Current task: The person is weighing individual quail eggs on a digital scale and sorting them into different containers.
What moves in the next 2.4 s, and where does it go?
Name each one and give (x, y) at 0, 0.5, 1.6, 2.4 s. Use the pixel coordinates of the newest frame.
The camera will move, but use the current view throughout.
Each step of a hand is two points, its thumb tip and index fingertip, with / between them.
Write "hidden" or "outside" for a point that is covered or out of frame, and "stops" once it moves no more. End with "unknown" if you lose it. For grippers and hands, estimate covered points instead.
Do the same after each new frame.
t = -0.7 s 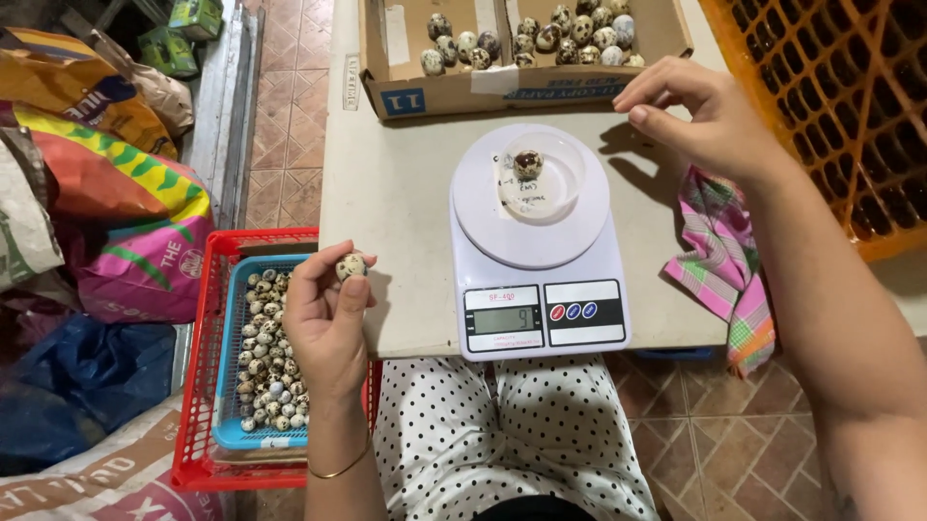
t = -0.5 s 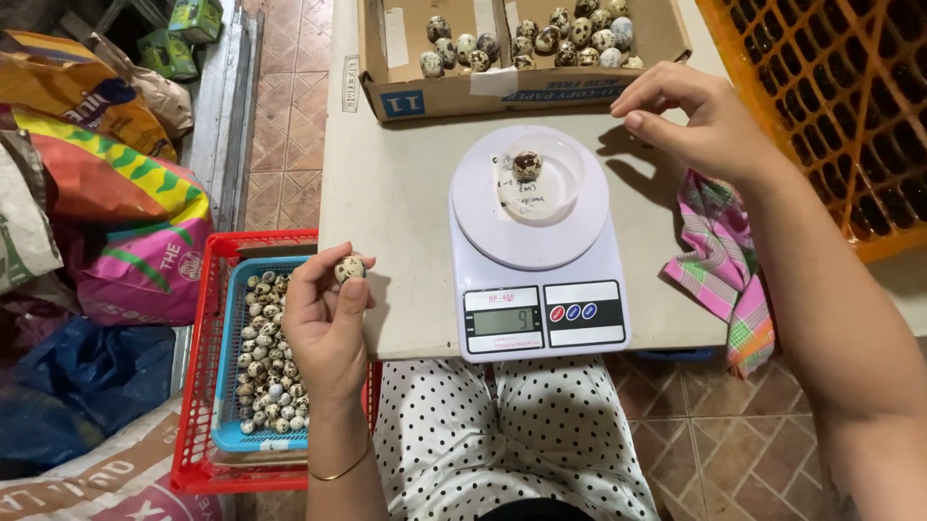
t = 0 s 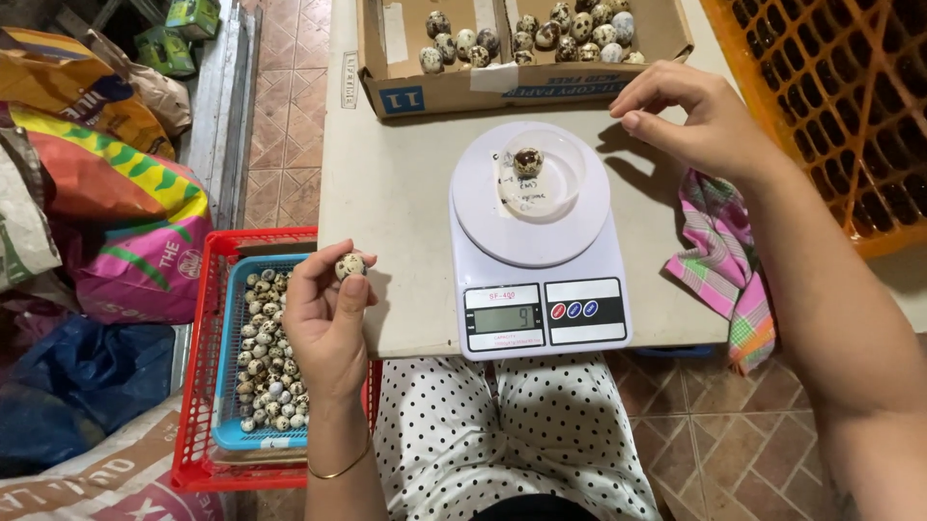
right hand: (625, 124)/(620, 119) (625, 127)/(620, 120) (621, 131)/(617, 124) (568, 162)/(556, 154)

